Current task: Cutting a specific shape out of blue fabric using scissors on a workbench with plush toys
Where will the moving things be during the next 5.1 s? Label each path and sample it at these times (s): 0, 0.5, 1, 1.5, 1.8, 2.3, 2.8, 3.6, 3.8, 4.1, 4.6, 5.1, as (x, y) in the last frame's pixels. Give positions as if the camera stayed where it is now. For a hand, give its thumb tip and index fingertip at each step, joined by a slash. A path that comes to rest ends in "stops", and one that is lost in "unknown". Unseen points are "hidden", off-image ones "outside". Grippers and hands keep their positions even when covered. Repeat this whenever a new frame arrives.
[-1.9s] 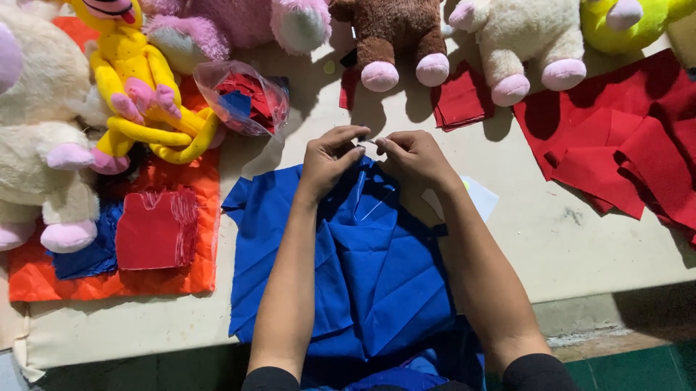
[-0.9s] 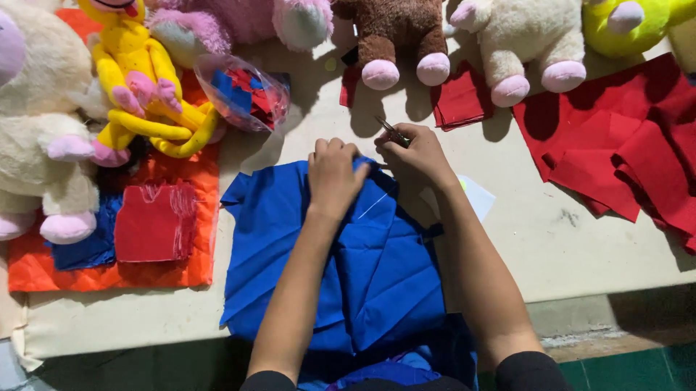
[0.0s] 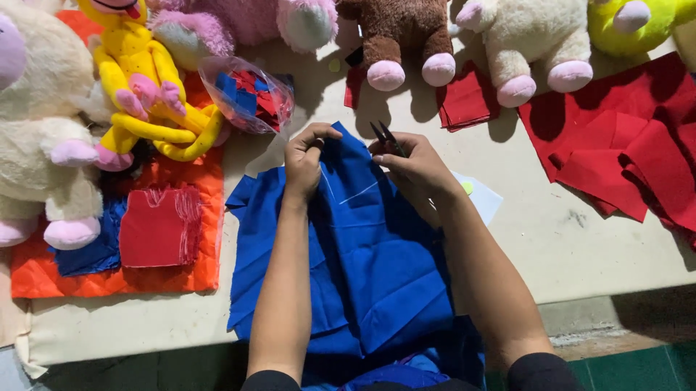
large blue fabric with chalk outline: (348, 252) (349, 253) (349, 253) (348, 253) (347, 252) (350, 256) (346, 251) (329, 243) (329, 241) (327, 242) (333, 234) (334, 234)
small black thread snips: (387, 140) (380, 153) (382, 150) (403, 137) (398, 145) (412, 145) (412, 177) (470, 178) (488, 148) (431, 151) (430, 204) (455, 180)
white paper vest template: (474, 199) (474, 199) (474, 199) (474, 199) (474, 199) (474, 199) (474, 199) (468, 194) (478, 181) (497, 173) stops
yellow-green tailor's chalk: (468, 187) (468, 187) (468, 187) (468, 187) hidden hidden hidden (484, 186) (489, 160) stops
left hand: (319, 148)/(341, 137) (311, 145)/(329, 135) (338, 138)/(338, 117) (342, 139)/(337, 118) (338, 134)/(337, 118) (346, 144)/(346, 128) (366, 137)/(359, 127) (395, 279)/(378, 202) (386, 274)/(379, 196) (405, 211)/(378, 161) (379, 164)/(361, 130) (379, 164)/(361, 130)
right hand: (367, 156)/(377, 158) (366, 175)/(372, 169) (367, 167)/(370, 164) (394, 150)/(396, 147) (378, 169)/(384, 163) (390, 173)/(404, 172) (396, 197)/(395, 194) (459, 202)/(473, 168) (474, 170)/(493, 141) (420, 161)/(418, 150) (431, 220)/(429, 210) (451, 192)/(446, 187)

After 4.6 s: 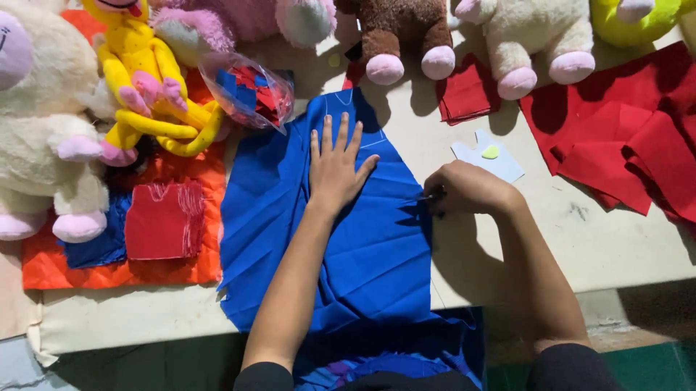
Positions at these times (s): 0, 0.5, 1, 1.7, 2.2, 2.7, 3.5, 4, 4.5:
large blue fabric with chalk outline: (332, 226) (333, 226) (332, 227) (332, 229) (331, 229) (339, 235) (341, 232) (341, 236) (344, 229)
small black thread snips: (430, 197) (454, 172) (427, 156) (391, 157) (406, 140) (399, 139) (415, 119) (430, 114) (423, 116)
left hand: (378, 157)/(360, 123) (378, 157)/(360, 124) (389, 202)/(365, 131) (389, 204)/(366, 132) (388, 208)/(367, 129) (409, 204)/(393, 135) (381, 121)/(367, 101) (362, 141)/(357, 112) (356, 121)/(346, 119)
right hand: (430, 212)/(429, 203) (450, 184)/(445, 180) (431, 160)/(425, 155) (396, 150)/(403, 165) (391, 148)/(402, 149) (396, 148)/(391, 129) (402, 139)/(405, 123) (405, 133)/(412, 118) (406, 128)/(410, 115)

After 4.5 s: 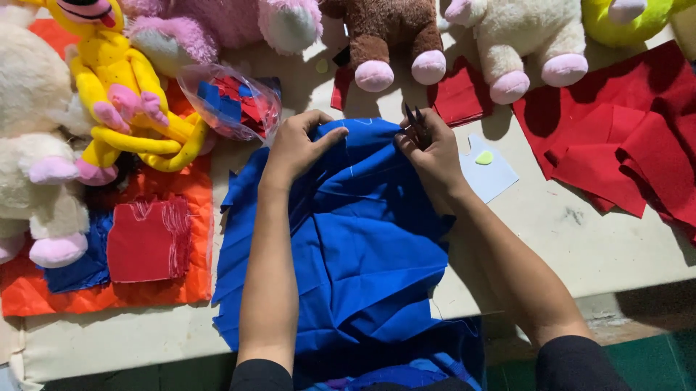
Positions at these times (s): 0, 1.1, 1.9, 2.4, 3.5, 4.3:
small black thread snips: (415, 124) (426, 119) (421, 136) (410, 153) (409, 144) (412, 144)
left hand: (346, 130)/(336, 128) (339, 134)/(350, 106) (380, 138)/(371, 114) (363, 116)/(354, 136) (220, 94)/(217, 83) (368, 135)/(361, 131)
right hand: (398, 136)/(402, 123) (399, 139)/(400, 119) (384, 167)/(389, 118) (380, 173)/(381, 130) (379, 163)/(387, 118) (371, 171)/(383, 158)

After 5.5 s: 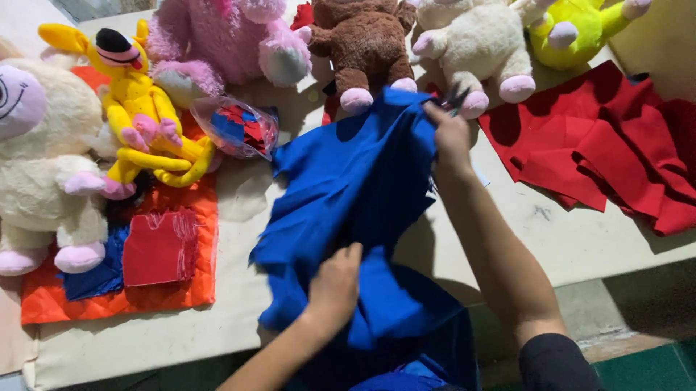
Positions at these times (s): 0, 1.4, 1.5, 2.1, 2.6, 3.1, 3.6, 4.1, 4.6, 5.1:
large blue fabric with chalk outline: (350, 217) (277, 181) (279, 185) (273, 189) (278, 178) (278, 185) (274, 185) (272, 179) (278, 182) (278, 180)
small black thread snips: (454, 102) (423, 133) (419, 132) (430, 137) (427, 139) (433, 136) (400, 150) (419, 135) (442, 130) (423, 137)
left hand: (347, 264)/(356, 261) (330, 154)/(334, 156) (330, 159)/(333, 162) (303, 163)/(295, 163) (309, 146)/(310, 139) (345, 151)/(343, 146) (344, 152)/(332, 148) (304, 132)/(308, 136) (359, 157)/(348, 155) (352, 158)/(353, 145)
right hand: (424, 102)/(423, 100) (398, 139)/(419, 125) (403, 141)/(424, 109) (402, 138)/(407, 144) (408, 145)/(411, 153) (410, 125)/(408, 134) (367, 152)/(385, 147) (396, 124)/(399, 143) (418, 119)/(416, 123) (396, 137)/(400, 145)

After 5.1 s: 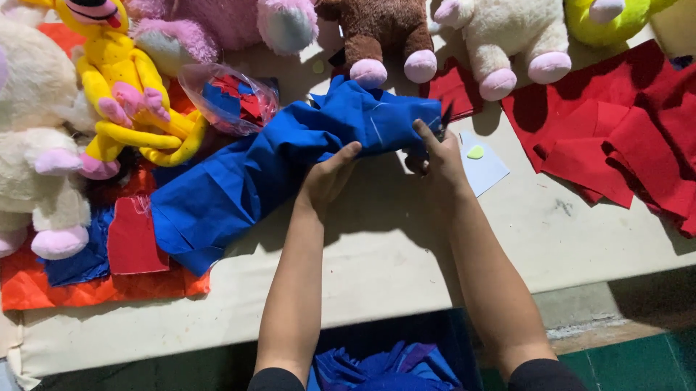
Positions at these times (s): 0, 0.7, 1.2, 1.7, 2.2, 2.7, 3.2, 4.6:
large blue fabric with chalk outline: (281, 163) (286, 165) (276, 162) (276, 166) (299, 164) (282, 154) (292, 166) (284, 162)
small black thread snips: (444, 122) (472, 121) (366, 166) (410, 145) (512, 146) (430, 135) (456, 127) (378, 155)
left hand: (363, 142)/(364, 127) (373, 141)/(379, 128) (343, 117)/(362, 114) (362, 155)/(358, 135) (324, 171)/(317, 150) (276, 158)/(315, 133) (393, 138)/(390, 132) (377, 115)/(351, 128)
right hand: (414, 120)/(417, 129) (443, 107)/(450, 111) (353, 168)/(350, 169) (392, 141)/(418, 133) (473, 135)/(489, 136) (406, 133)/(403, 119) (430, 120)/(432, 112) (382, 147)/(373, 172)

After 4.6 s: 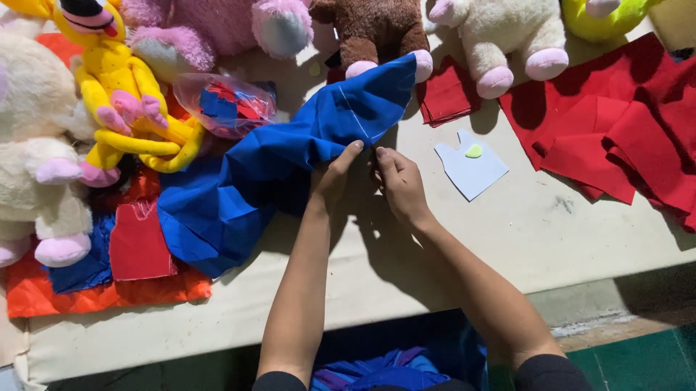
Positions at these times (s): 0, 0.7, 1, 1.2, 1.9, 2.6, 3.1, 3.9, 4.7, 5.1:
left hand: (372, 115)/(347, 129) (373, 113)/(347, 134) (373, 113)/(348, 133) (374, 115)/(350, 135) (377, 121)/(351, 134) (381, 133)/(345, 128) (357, 127)/(340, 139) (296, 163)/(321, 177) (328, 173)/(364, 173) (336, 173)/(363, 172)
right hand: (379, 147)/(371, 173) (381, 151)/(370, 174) (377, 150)/(370, 174) (375, 151)/(367, 174) (378, 148)/(367, 159) (378, 149)/(369, 161) (378, 149)/(371, 162) (382, 147)/(374, 161) (384, 140)/(376, 152) (387, 142)/(379, 153)

